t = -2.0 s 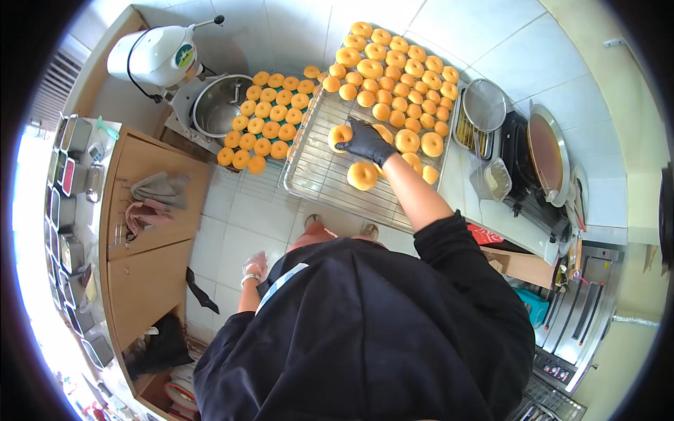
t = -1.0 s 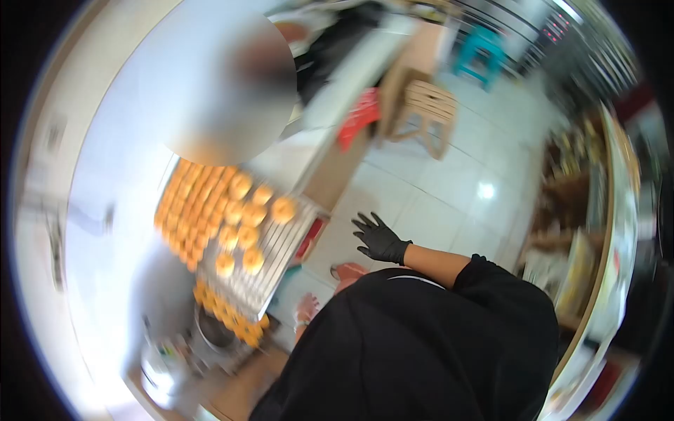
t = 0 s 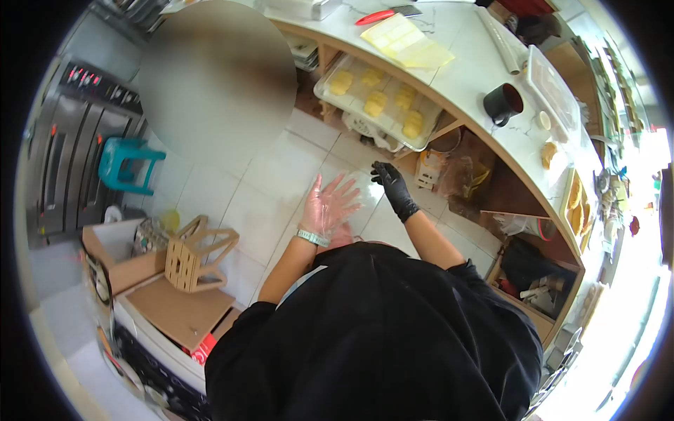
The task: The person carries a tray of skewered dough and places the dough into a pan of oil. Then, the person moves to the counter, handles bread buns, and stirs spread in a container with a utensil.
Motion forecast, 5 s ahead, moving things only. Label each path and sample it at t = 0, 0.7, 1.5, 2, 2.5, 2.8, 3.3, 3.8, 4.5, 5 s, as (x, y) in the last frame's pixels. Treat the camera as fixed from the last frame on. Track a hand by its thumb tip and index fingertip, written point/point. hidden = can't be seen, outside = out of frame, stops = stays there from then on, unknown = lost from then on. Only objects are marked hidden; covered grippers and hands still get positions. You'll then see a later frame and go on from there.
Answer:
large metal baking tray: (377, 101) (373, 107) (349, 158) (278, 308) (238, 381) (229, 380) (223, 378) (224, 378) (230, 373) (231, 376)
skewered spiral dough: hidden hidden (402, 132) (298, 266) (209, 362) (197, 356) (191, 367) (188, 365) outside outside
skewered spiral dough: hidden hidden (338, 97) (224, 283) (199, 387) stops
skewered spiral dough: hidden hidden (324, 119) (234, 303) (218, 395) (215, 393) (213, 389) stops
skewered spiral dough: hidden hidden (390, 155) (307, 285) (230, 356) (220, 356) stops
skewered spiral dough: hidden hidden (318, 162) (264, 329) (250, 398) (246, 395) (245, 393) (245, 393) (246, 384) (246, 386)
left hand: (316, 176)/(344, 174) (381, 122)/(380, 136) (324, 228)/(325, 233) (310, 364)/(313, 358) (299, 399)/(304, 391) (292, 398)/(297, 386) (285, 400)/(288, 390) (285, 399)/(287, 390) (291, 388)/(300, 376) (289, 390)/(299, 380)
right hand: (377, 165)/(372, 165) (441, 172)/(433, 180) (415, 149)/(403, 154) (317, 259)/(314, 259) (215, 342)/(223, 339) (205, 340)/(214, 336) (192, 365)/(190, 358) (186, 363)/(183, 360) outside outside

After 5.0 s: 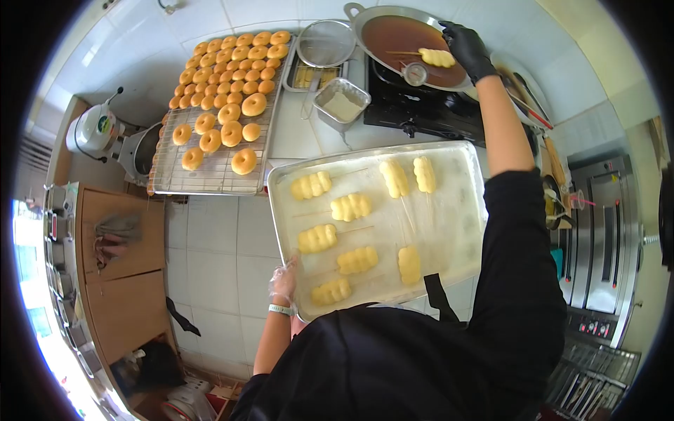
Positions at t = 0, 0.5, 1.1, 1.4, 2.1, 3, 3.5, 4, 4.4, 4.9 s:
skewered spiral dough: (424, 174) (432, 179) (469, 164) (461, 65) hidden (420, 28) stops
skewered spiral dough: (394, 178) (398, 179) (397, 178) (395, 179) (396, 177) (442, 154) (447, 53) hidden hidden hidden
right hand: (444, 34)/(443, 27) (428, 215)/(434, 214) (476, 199)/(478, 199) (484, 101)/(486, 99) (432, 171)/(431, 170) (475, 193)/(476, 188) (455, 62)/(459, 63) (438, 199)/(435, 199) (405, 242)/(411, 239) (431, 246)/(435, 246)

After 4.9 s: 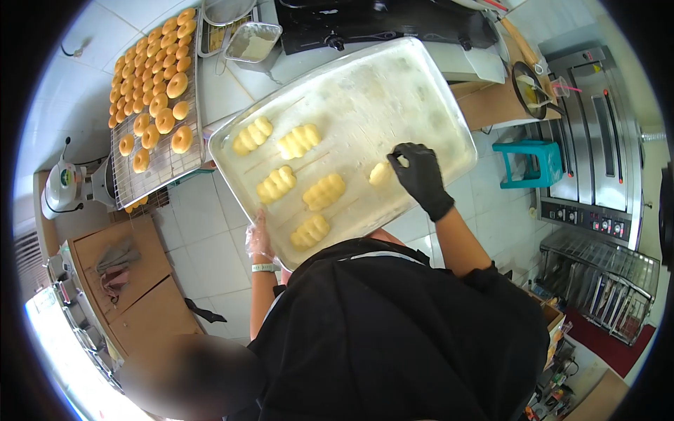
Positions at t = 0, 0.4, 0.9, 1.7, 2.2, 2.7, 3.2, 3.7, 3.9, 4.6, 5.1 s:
skewered spiral dough: (383, 172) outside outside outside stops
skewered spiral dough: (299, 140) (301, 141) (301, 142) (301, 137) (292, 140) outside outside outside outside outside outside
right hand: (393, 157)/(398, 155) outside outside (268, 163)/(265, 161) (278, 137)/(275, 134) outside outside outside (416, 14)/(413, 4) outside (488, 120)/(503, 123)

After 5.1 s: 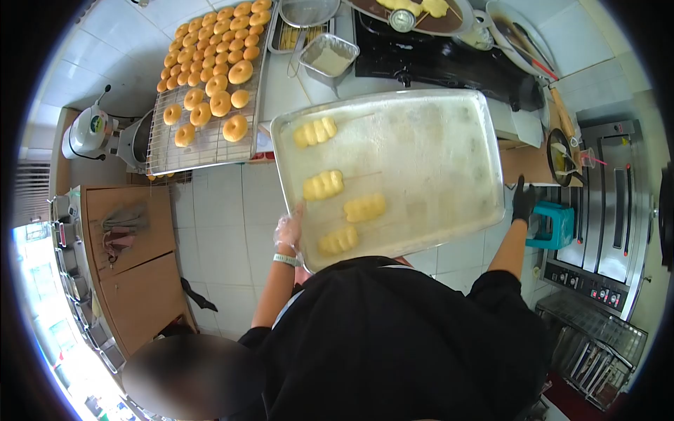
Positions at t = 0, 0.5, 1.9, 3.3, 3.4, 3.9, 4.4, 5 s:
large metal baking tray: (388, 176) (398, 183) (397, 359) (396, 387) (395, 390) (398, 393) (399, 399) (399, 399)
left hand: (302, 208)/(294, 214) (301, 200)/(304, 207) (382, 299)/(371, 287) (396, 376)/(392, 365) (397, 381)/(393, 371) (399, 385)/(396, 372) (382, 316)/(379, 302) (330, 346)/(324, 338)
right hand: (518, 178)/(530, 183) (450, 234)/(432, 226) (352, 361)/(340, 347) (277, 368)/(271, 356) (274, 363)/(268, 352) (279, 372)/(274, 360) (257, 326)/(252, 317) (235, 361)/(236, 359)

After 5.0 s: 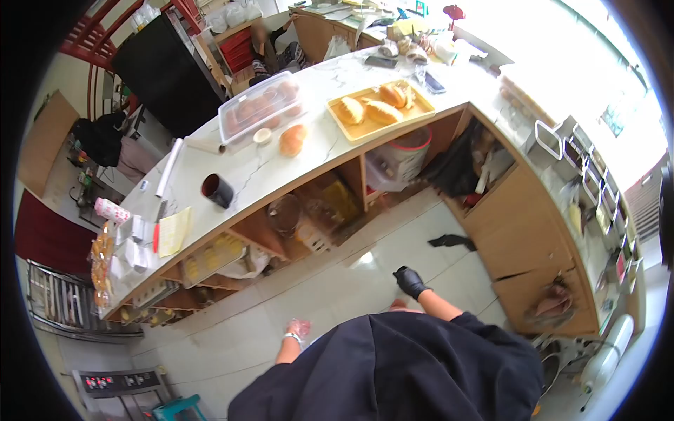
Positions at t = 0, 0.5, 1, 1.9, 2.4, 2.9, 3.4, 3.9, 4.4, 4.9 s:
split golden bread bun: (393, 96) (393, 96) (393, 96) (389, 94) (399, 62) (402, 282) (396, 406) outside outside outside
left hand: (298, 317)/(307, 321) (429, 209)/(439, 214) (405, 135)/(420, 139) (364, 143)/(375, 137) (388, 194)/(392, 181) (379, 310)/(377, 273) outside/(375, 416) outside outside outside
right hand: (395, 277)/(394, 276) (471, 218)/(475, 212) (429, 112)/(430, 104) (389, 89)/(389, 89) (401, 57)/(395, 48) (398, 277)/(370, 273) (368, 395)/(352, 403) (264, 398)/(256, 397) outside outside

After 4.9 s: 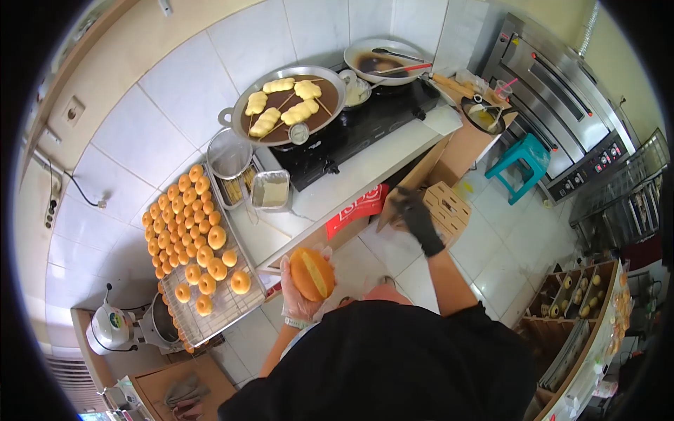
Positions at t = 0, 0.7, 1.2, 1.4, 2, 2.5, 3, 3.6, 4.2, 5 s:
split golden bread bun: (312, 274) (344, 199) (348, 193) (348, 194) (348, 193) (349, 204) (348, 359) outside outside outside
steel bowl of creamy spread: (356, 92) (356, 92) (356, 92) (356, 92) (356, 92) (355, 97) (350, 194) outside outside outside
metal spoon: hidden (363, 88) (363, 82) (361, 87) (359, 93) (372, 96) (374, 174) outside outside outside
left hand: (287, 261)/(316, 252) (313, 215)/(329, 199) (318, 210)/(330, 194) (317, 210)/(330, 195) (317, 208)/(331, 193) (320, 220)/(334, 205) (327, 371)/(329, 344) outside outside outside
right hand: (395, 200)/(400, 188) (366, 86)/(366, 88) (371, 85)/(367, 82) (371, 87)/(366, 86) (365, 88)/(364, 91) (369, 100)/(369, 103) (380, 184)/(379, 189) outside outside outside

